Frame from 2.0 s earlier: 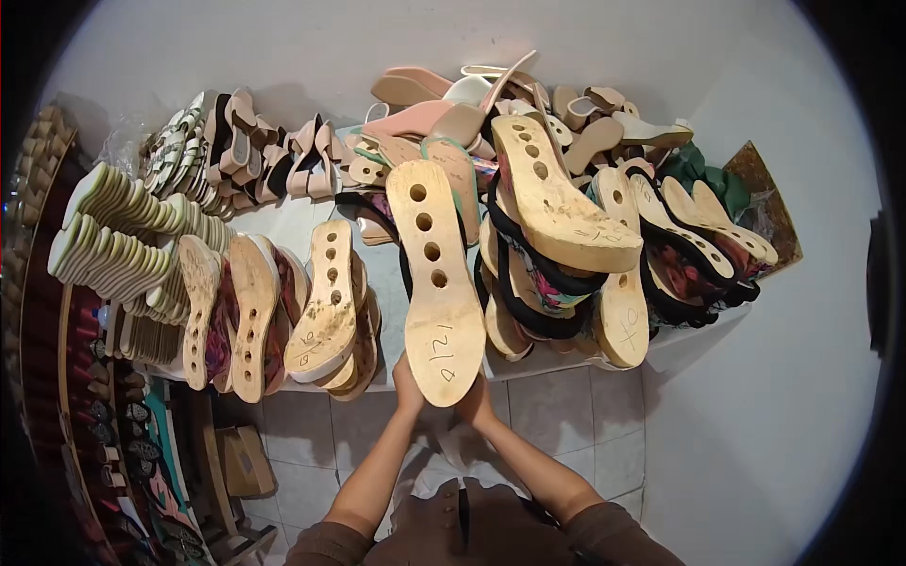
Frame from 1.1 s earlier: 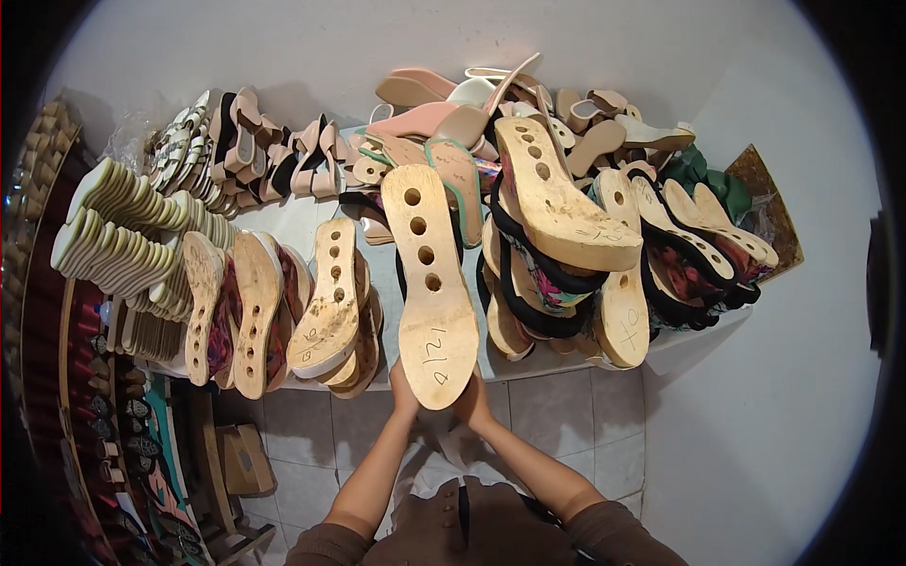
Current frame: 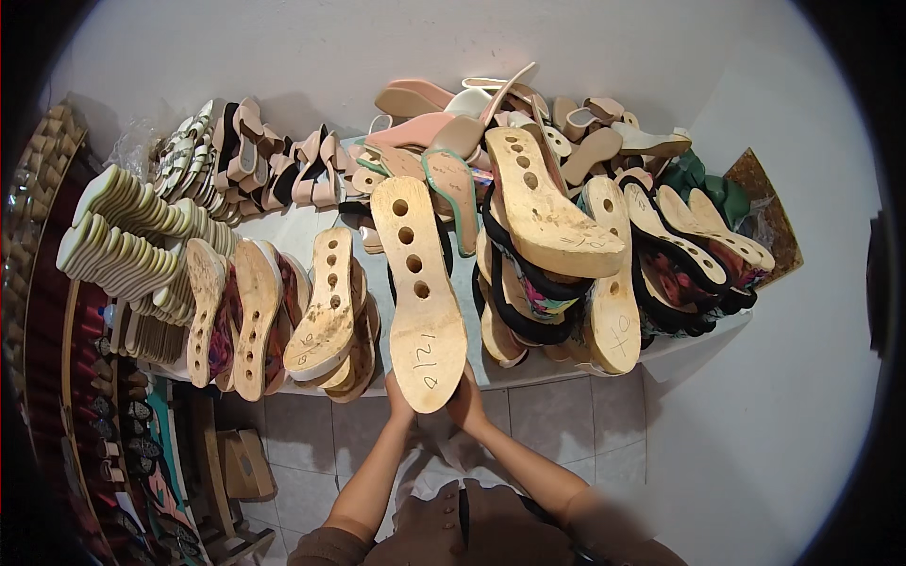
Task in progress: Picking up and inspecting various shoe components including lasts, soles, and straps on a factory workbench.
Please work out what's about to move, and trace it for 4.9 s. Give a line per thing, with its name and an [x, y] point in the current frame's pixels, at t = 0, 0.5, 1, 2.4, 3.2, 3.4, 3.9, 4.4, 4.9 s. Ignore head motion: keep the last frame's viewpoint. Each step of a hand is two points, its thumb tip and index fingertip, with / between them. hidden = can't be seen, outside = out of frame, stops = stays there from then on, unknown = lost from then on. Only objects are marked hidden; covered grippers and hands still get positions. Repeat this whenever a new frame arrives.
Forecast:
stack of floral wedge sandals marked 11/0: [542, 241] [542, 241] [542, 241] [527, 261] stops
left hand: [410, 366]/[416, 363] [407, 380]/[411, 371] [484, 408]/[486, 391] [460, 366]/[474, 352] [457, 371]/[472, 358] [460, 382]/[469, 369] [537, 383]/[533, 365] [535, 384]/[535, 350] [536, 387]/[539, 356]
right hand: [451, 386]/[454, 352] [449, 385]/[453, 352] [542, 370]/[536, 356] [503, 366]/[496, 349] [502, 375]/[496, 359] [512, 375]/[500, 366] [575, 364]/[571, 352] [546, 358]/[545, 345] [543, 359]/[546, 344]

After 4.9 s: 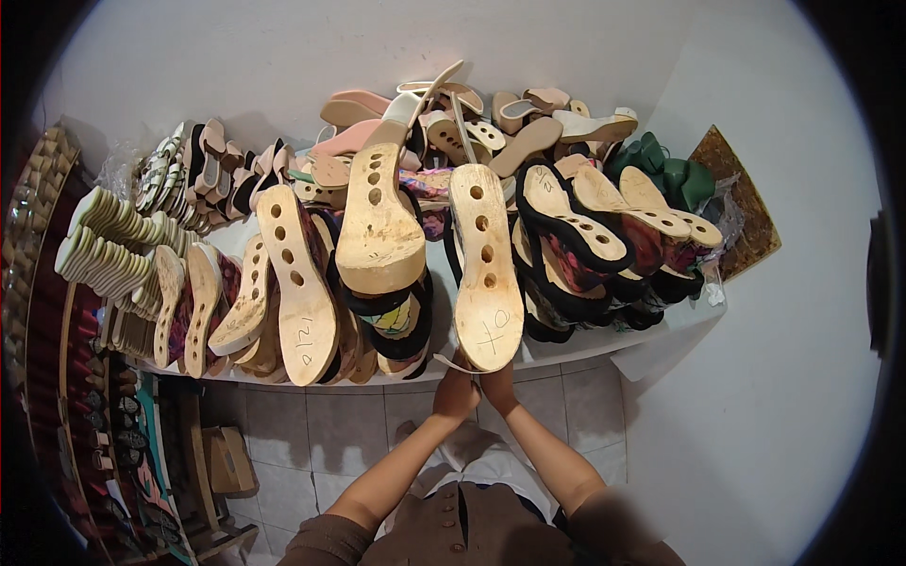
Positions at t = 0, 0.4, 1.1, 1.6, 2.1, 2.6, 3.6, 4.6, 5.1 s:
stack of red-patterned wedge sandals: [626, 235] [626, 235] [626, 235] [626, 235] [626, 235] [626, 235] [618, 240] [605, 255] [623, 248]
left hand: [469, 383]/[470, 351] [470, 388]/[468, 364] [512, 407]/[510, 368] [519, 365]/[502, 329] [512, 359]/[502, 327] [511, 370]/[498, 337] [567, 361]/[556, 326] [550, 375]/[540, 339] [597, 360]/[590, 324]
right hand: [477, 355]/[480, 339] [471, 365]/[478, 343] [545, 367]/[555, 345] [527, 344]/[523, 322] [518, 355]/[512, 329] [521, 365]/[509, 341] [574, 352]/[583, 318] [576, 375]/[576, 327] [643, 305]/[638, 292]

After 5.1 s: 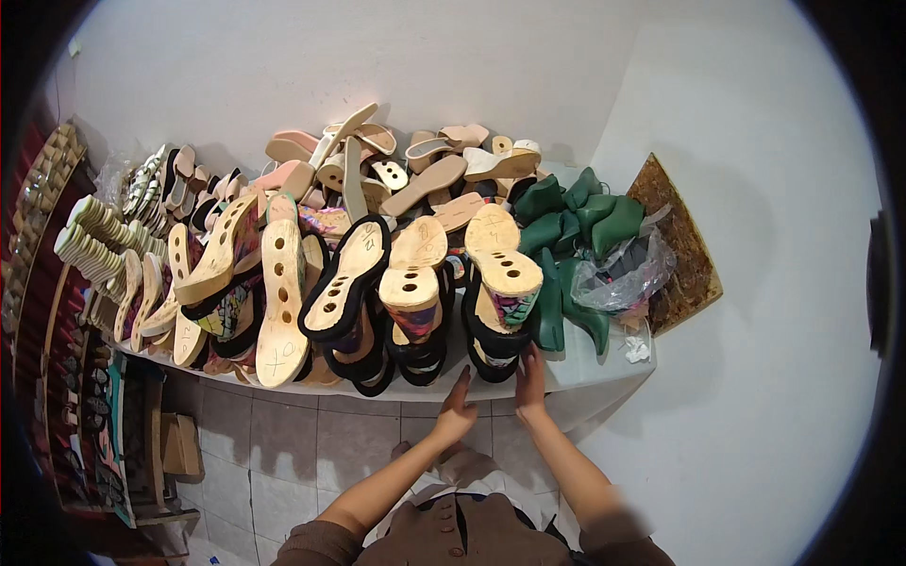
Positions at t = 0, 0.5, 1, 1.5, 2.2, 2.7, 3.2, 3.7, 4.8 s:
left hand: [470, 406]/[466, 368] [478, 397]/[472, 361] [470, 403]/[465, 368] [467, 406]/[462, 373] [449, 434]/[455, 428] [292, 326]/[299, 325] [174, 184]/[185, 174] [229, 178]/[241, 171] [250, 199]/[257, 195]
right hand: [530, 356]/[531, 341] [515, 348]/[497, 335] [507, 357]/[488, 346] [505, 364]/[487, 354] [541, 361]/[530, 362] [553, 242]/[539, 244] [348, 170]/[345, 162] [363, 209]/[357, 202] [360, 254]/[345, 217]

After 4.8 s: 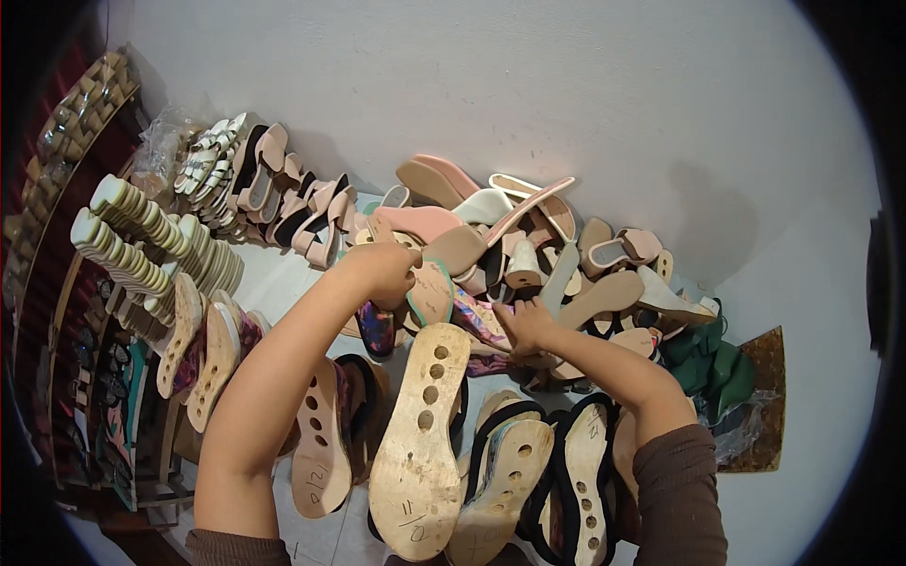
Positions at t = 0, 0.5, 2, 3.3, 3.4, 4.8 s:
pink floral wooden wedge sandal: [484, 323] [489, 280] [434, 182] [187, 337] [189, 337] [194, 299]
purple floral wooden wedge sandal: [488, 364] [488, 364] [529, 307] [135, 487] [139, 488] [86, 382]
left hand: [405, 277]/[409, 264] [425, 267]/[429, 238] [398, 202]/[396, 180] [166, 318]/[185, 312] [166, 318]/[185, 312] [195, 272]/[217, 278]
right hand: [514, 360]/[500, 304] [520, 263]/[521, 246] [562, 289]/[563, 283] [274, 483]/[246, 468] [276, 485]/[249, 470] [250, 441]/[237, 427]

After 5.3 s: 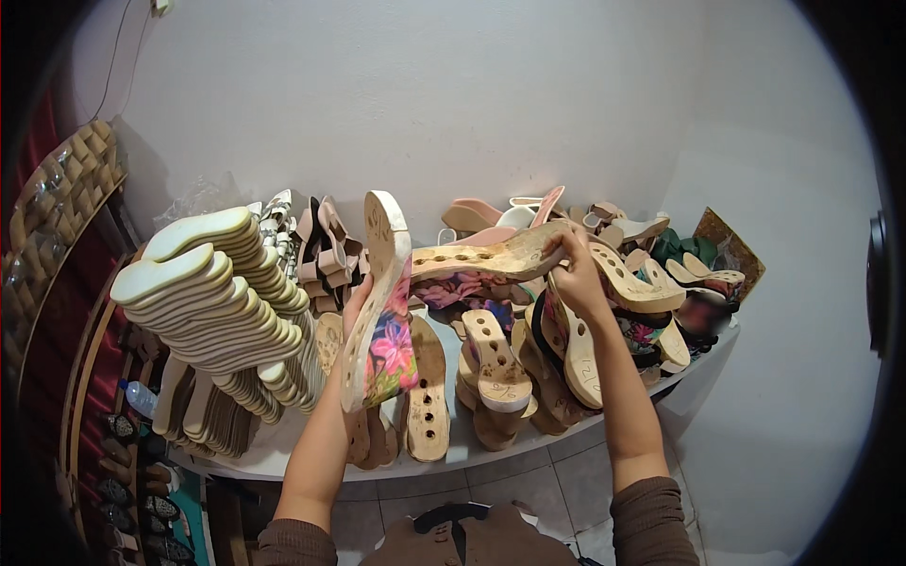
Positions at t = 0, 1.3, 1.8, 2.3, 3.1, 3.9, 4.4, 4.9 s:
pink floral wooden wedge sandal: [382, 308] [369, 335] [373, 340] [401, 355] [408, 367] [388, 348] [408, 368] [416, 368]
purple floral wooden wedge sandal: [488, 266] [502, 337] stops
left hand: [364, 278]/[394, 274] [354, 309]/[380, 304] [361, 311]/[388, 303] [376, 326]/[395, 336] [396, 329]/[405, 334] [400, 378]/[375, 351] [401, 397]/[386, 363] [409, 396]/[396, 367]
right hand: [548, 266]/[540, 248] [482, 291]/[481, 295] [488, 304]/[491, 302] [501, 295]/[499, 280] [459, 294]/[465, 263] [433, 402]/[446, 358] [434, 431]/[453, 397] [439, 430]/[459, 397]

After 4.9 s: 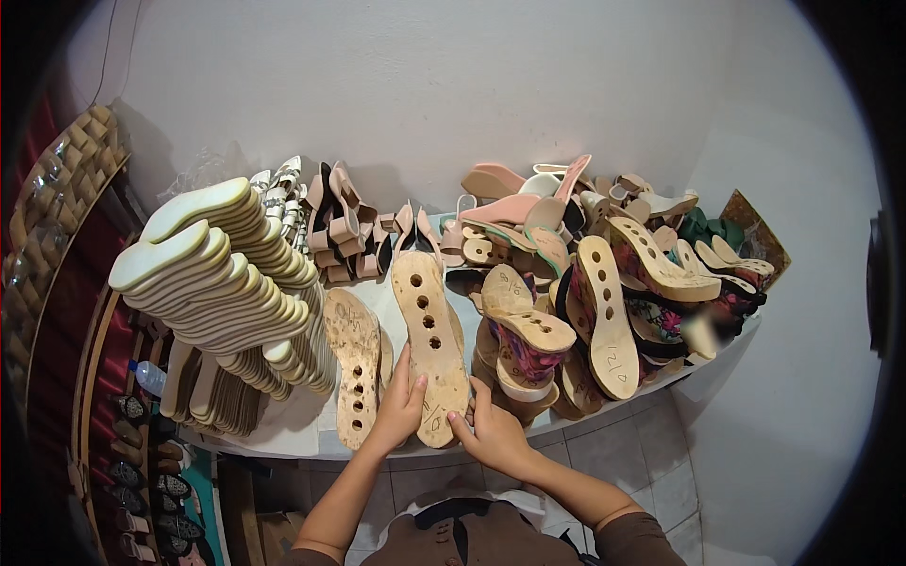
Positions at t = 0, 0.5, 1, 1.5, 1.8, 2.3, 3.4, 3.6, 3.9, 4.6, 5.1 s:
pink floral wooden wedge sandal: [430, 347] [438, 351] [435, 349] [432, 347] [434, 346] [434, 347] [404, 317] stops
left hand: [423, 378]/[409, 345] [427, 378]/[413, 346] [424, 382]/[405, 345] [429, 383]/[415, 342] [430, 385]/[417, 345] [429, 390]/[418, 351] [476, 196]/[470, 200] [473, 195]/[466, 197] [480, 245]/[465, 249] [478, 243]/[470, 258] [468, 246]/[465, 255]
right hand: [453, 415]/[476, 380] [453, 420]/[479, 382] [459, 417]/[486, 374] [537, 354]/[558, 318] [528, 358]/[546, 329] [529, 358]/[545, 331] [527, 207]/[510, 200] [541, 186]/[524, 179] [546, 200]/[529, 200] [518, 227]/[504, 224] [522, 234]/[510, 232]

